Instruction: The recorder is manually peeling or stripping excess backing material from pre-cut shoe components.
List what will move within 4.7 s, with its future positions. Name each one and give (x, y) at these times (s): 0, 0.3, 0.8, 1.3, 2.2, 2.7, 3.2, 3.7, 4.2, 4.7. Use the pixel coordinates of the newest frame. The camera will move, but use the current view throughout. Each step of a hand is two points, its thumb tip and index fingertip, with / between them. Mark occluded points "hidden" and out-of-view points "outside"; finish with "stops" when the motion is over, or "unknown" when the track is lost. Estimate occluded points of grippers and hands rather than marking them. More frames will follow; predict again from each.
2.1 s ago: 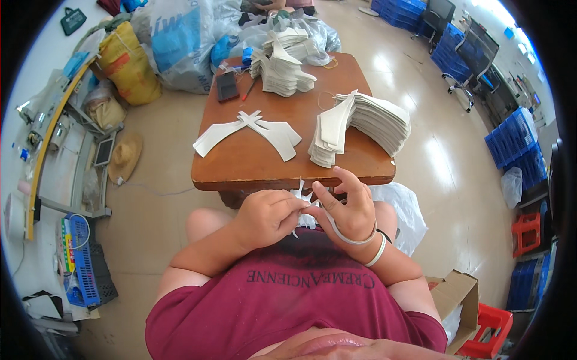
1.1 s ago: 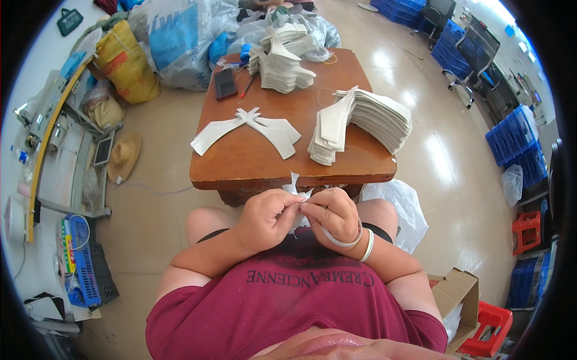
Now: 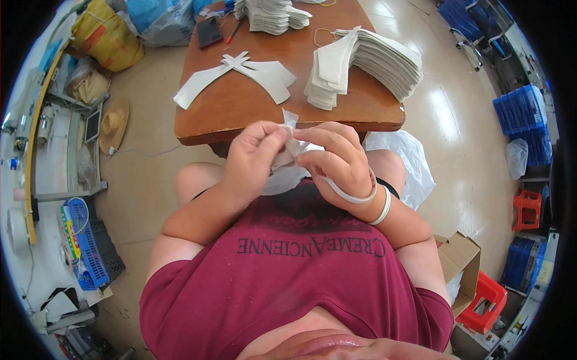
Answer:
cream cross-shaped shoe piece: (286, 151) (260, 121) (295, 145) (281, 139) (220, 106) (291, 69) (377, 83) (419, 90) (366, 62) (364, 27)
bunch of translucent backing film: (288, 175) (290, 164) (293, 175) (280, 173) (313, 167) (360, 160) (357, 169) (352, 153) (382, 138) (383, 121)
left hand: (281, 133)/(288, 130) (240, 98)/(250, 98) (293, 144)/(293, 119) (282, 129)/(280, 107) (150, 82)/(159, 91) (273, 85)/(285, 62) (363, 71)/(364, 79) (404, 86)/(405, 103) (329, 54)/(331, 57) (343, 29)/(337, 29)
right hand: (310, 163)/(308, 157) (307, 192)/(309, 188) (306, 150)/(306, 146) (315, 161)/(306, 161) (353, 195)/(353, 189) (405, 160)/(400, 165) (385, 151)/(396, 157) (357, 129)/(371, 134) (423, 104)/(429, 118) (412, 53)/(414, 58)

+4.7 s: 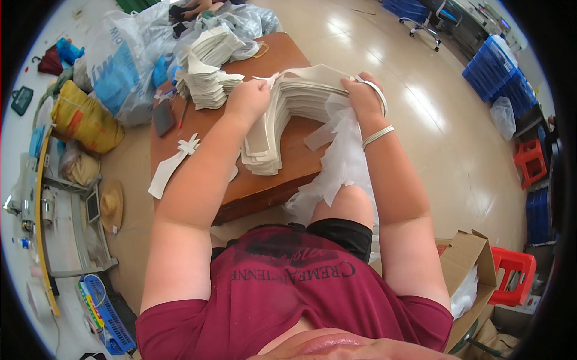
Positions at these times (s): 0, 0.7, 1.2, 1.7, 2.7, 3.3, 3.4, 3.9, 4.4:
cream cross-shaped shoe piece: (287, 75) (278, 91) stops
cream cross-shaped shoe piece: (186, 149) (186, 149) (186, 152) (183, 197) (225, 262) (237, 258) (234, 257) (224, 247) (220, 250)
bunch of translucent backing film: (335, 162) (332, 174) (266, 225) (245, 232) (242, 240) (249, 237) (248, 237) (247, 245) (239, 249)
left hand: (268, 85)/(266, 86) (189, 138)/(189, 132) (191, 152)/(184, 152) (203, 182)/(202, 177) (239, 252)/(242, 247) (246, 257)/(250, 255) (245, 254)/(249, 252) (242, 235)/(245, 231) (233, 230)/(242, 234)
right hand: (344, 79)/(351, 82) (352, 116)/(362, 123) (281, 241)/(295, 236) (269, 243)/(263, 243) (262, 242)/(246, 248) (263, 251)/(255, 244) (260, 248)/(252, 241) (258, 232)/(244, 230) (254, 240)/(237, 232)

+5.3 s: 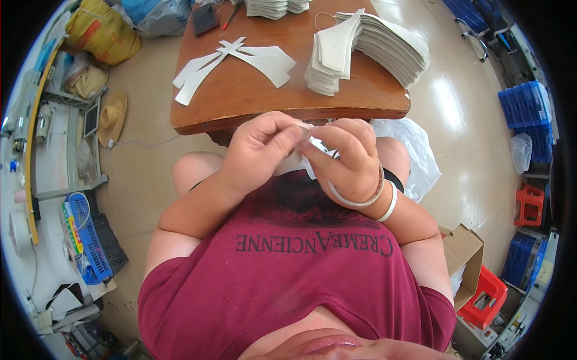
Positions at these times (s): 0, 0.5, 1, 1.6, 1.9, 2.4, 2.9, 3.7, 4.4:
cream cross-shaped shoe piece: (305, 135) (279, 127) (276, 117) (153, 57) (308, 43) (384, 80) (369, 17) (355, 15) (358, 19)
bunch of translucent backing film: (301, 159) (293, 152) (297, 147) (353, 147) (349, 151) (370, 140) (382, 118) (368, 98) (362, 101)
left hand: (295, 129)/(307, 128) (266, 100)/(277, 104) (266, 100)/(274, 94) (142, 61)/(151, 43) (281, 34)/(295, 11) (377, 76)/(385, 92) (348, 20)/(350, 9) (340, 24)/(341, 17) (341, 31)/(337, 21)
right hand: (315, 152)/(308, 141) (308, 165)/(305, 164) (324, 168)/(319, 169) (398, 162)/(406, 164) (391, 136)/(385, 144) (443, 117)/(417, 91) (430, 39)/(420, 50) (408, 25)/(406, 29) (397, 29)/(392, 34)

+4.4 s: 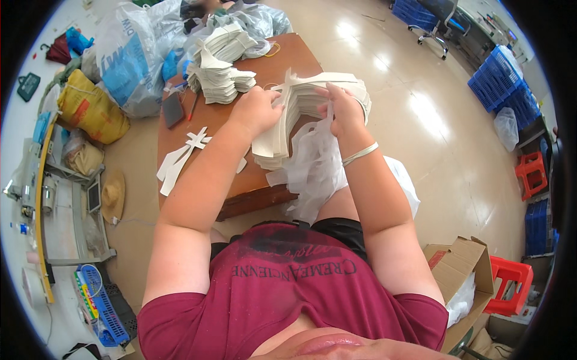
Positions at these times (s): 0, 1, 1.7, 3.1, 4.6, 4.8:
bunch of translucent backing film: (314, 165) (332, 180) (330, 184) (330, 182) (317, 192) (315, 191)
left hand: (279, 104)/(276, 94) (324, 98)/(332, 68) (327, 76)/(327, 54) (329, 107)/(349, 78) (269, 101)/(260, 103) (246, 109)/(256, 111)
right hand: (329, 82)/(328, 88) (310, 152)/(306, 163) (301, 154)/(301, 164) (301, 152)/(301, 162) (290, 154)/(292, 160) (283, 159)/(286, 165)

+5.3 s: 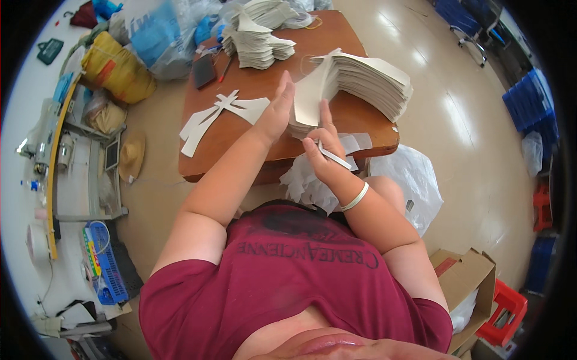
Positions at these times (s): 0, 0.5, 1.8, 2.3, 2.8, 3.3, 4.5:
cream cross-shaped shoe piece: (225, 103) (229, 104) (267, 208) (260, 221) (257, 228) (259, 234) (252, 224)
bunch of translucent backing film: (313, 178) (320, 169) (274, 214) (268, 220) (264, 220) (264, 219) (255, 231)
left hand: (286, 80)/(284, 74) (228, 111)/(218, 110) (263, 206)/(265, 201) (262, 229)/(262, 226) (256, 229)/(255, 226) (254, 230)/(252, 229) (247, 213)/(254, 211)
right hand: (304, 142)/(307, 142) (294, 194)/(292, 191) (282, 216)/(269, 216) (276, 228)/(264, 222) (270, 230)/(254, 220) (273, 232)/(267, 228) (267, 229)/(256, 231)

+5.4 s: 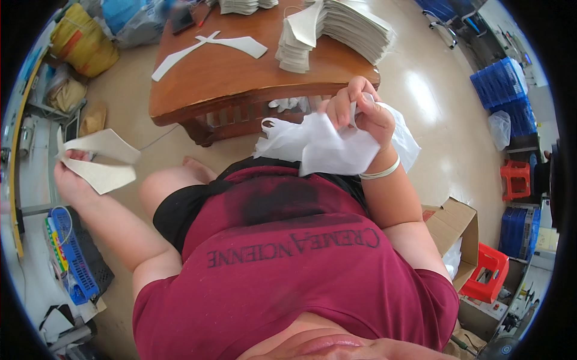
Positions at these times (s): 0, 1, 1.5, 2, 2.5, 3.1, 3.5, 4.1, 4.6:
cream cross-shaped shoe piece: (90, 157) (266, 53) (297, 41) outside outside stops
bunch of translucent backing film: (317, 144) (303, 153) (321, 126) (356, 90) (351, 89) (357, 90) (337, 88) (265, 130) (261, 128)
left hand: (59, 160)/(64, 154) (242, 19)/(252, 28) (265, 21)/(275, 16) outside (309, 13)/(309, 7) (301, 17)/(296, 10) (210, 42)/(206, 42) (171, 55)/(152, 65) (178, 75)/(164, 77)
right hand: (361, 99)/(354, 102) (315, 131)/(310, 135) (366, 79)/(377, 90) (383, 13)/(393, 26) (373, 9)/(377, 14) (384, 20)/(391, 22) (312, 116)/(319, 109) (281, 132)/(277, 130) (276, 132)/(274, 131)

